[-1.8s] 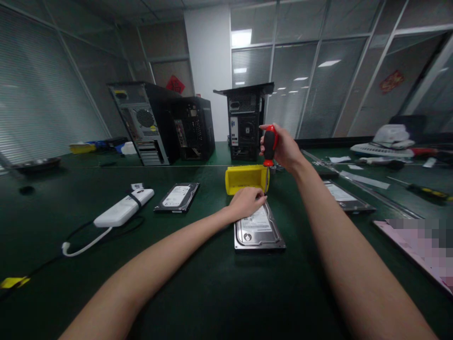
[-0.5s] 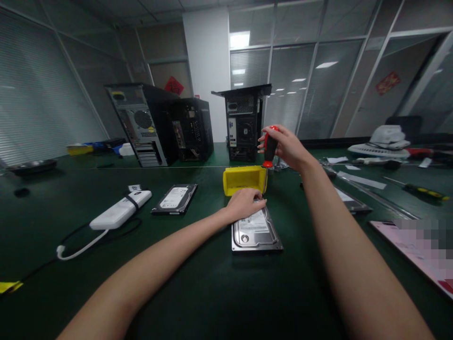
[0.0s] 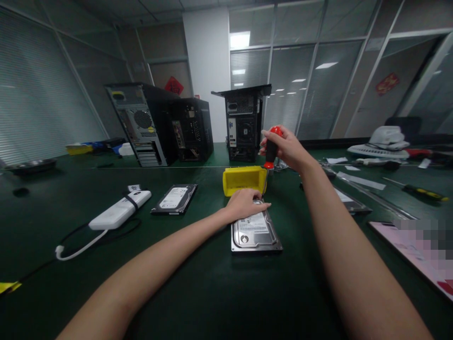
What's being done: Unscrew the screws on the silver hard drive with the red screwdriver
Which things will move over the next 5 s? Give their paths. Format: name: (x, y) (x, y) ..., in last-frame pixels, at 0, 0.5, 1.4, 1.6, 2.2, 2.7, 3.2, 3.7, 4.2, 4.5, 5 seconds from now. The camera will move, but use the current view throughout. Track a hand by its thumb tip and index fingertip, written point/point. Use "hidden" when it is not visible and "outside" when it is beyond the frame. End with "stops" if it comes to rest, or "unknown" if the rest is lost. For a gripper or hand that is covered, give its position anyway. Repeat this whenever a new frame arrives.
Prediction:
right hand: (262, 133)/(270, 134) (267, 129)/(264, 132) (258, 135)/(264, 133) stops

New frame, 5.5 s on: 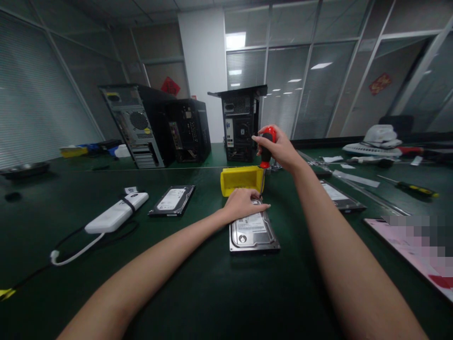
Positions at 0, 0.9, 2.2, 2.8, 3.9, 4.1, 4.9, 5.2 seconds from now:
right hand: (253, 139)/(260, 133) (258, 136)/(259, 132) (254, 138)/(264, 133) (252, 137)/(258, 133) (250, 137)/(257, 134) (250, 136)/(256, 135) (253, 135)/(259, 133) (260, 129)/(256, 129)

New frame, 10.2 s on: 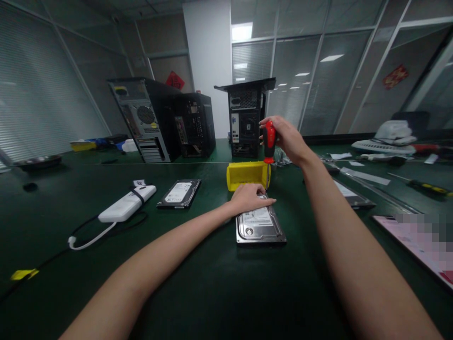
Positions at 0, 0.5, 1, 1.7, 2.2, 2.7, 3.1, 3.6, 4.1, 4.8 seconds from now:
right hand: (272, 118)/(262, 126) (268, 122)/(272, 126) (275, 116)/(269, 127) (267, 120)/(271, 125) (263, 124)/(266, 125) (267, 122)/(266, 123) (262, 125)/(266, 125) (268, 120)/(264, 123) (266, 124)/(267, 125) (272, 117)/(269, 124)

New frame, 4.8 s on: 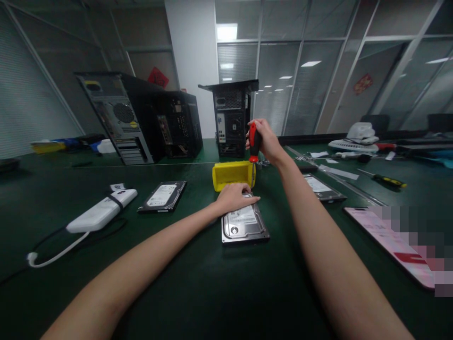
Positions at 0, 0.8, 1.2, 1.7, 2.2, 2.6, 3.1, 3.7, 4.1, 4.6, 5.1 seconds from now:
red and black screwdriver: (254, 152) (253, 153) (253, 152) (254, 152) (257, 153) (257, 152) (255, 152) (257, 152) (306, 118) (386, 106) (373, 107)
left hand: (260, 198)/(251, 194) (260, 198)/(251, 195) (260, 198)/(251, 194) (260, 198)/(251, 194) (260, 198)/(251, 194) (260, 198)/(251, 194) (260, 198)/(251, 194) (259, 198)/(251, 194) (240, 178)/(236, 174) (228, 185)/(232, 183) (238, 183)/(241, 182)
right hand: (253, 118)/(251, 124) (247, 124)/(252, 124) (252, 118)/(247, 124) (251, 121)/(248, 122) (251, 124)/(253, 124) (253, 117)/(253, 126) (249, 121)/(252, 125) (249, 130)/(251, 123) (325, 85)/(333, 79) (414, 49)/(434, 25) (387, 51)/(394, 27)

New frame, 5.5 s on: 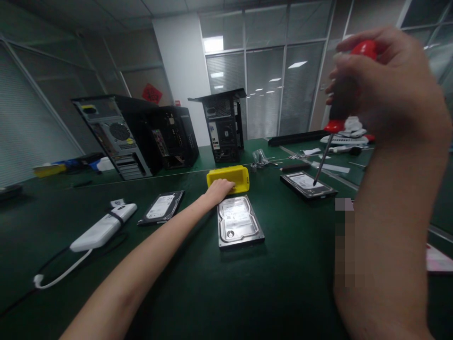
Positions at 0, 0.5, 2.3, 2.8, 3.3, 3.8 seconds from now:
red and black screwdriver: (338, 111) (337, 114) (326, 120) (331, 123) (301, 137) (218, 162)
left hand: (233, 189)/(234, 188) (231, 187)/(232, 187) (231, 189)/(232, 188) (233, 186)/(232, 186) (217, 211)/(218, 202) (218, 218)/(217, 203)
right hand: (336, 67)/(334, 46) (331, 73)/(333, 51) (311, 86)/(312, 64) (315, 83)/(318, 67) (282, 106)/(287, 94) (197, 131)/(205, 125)

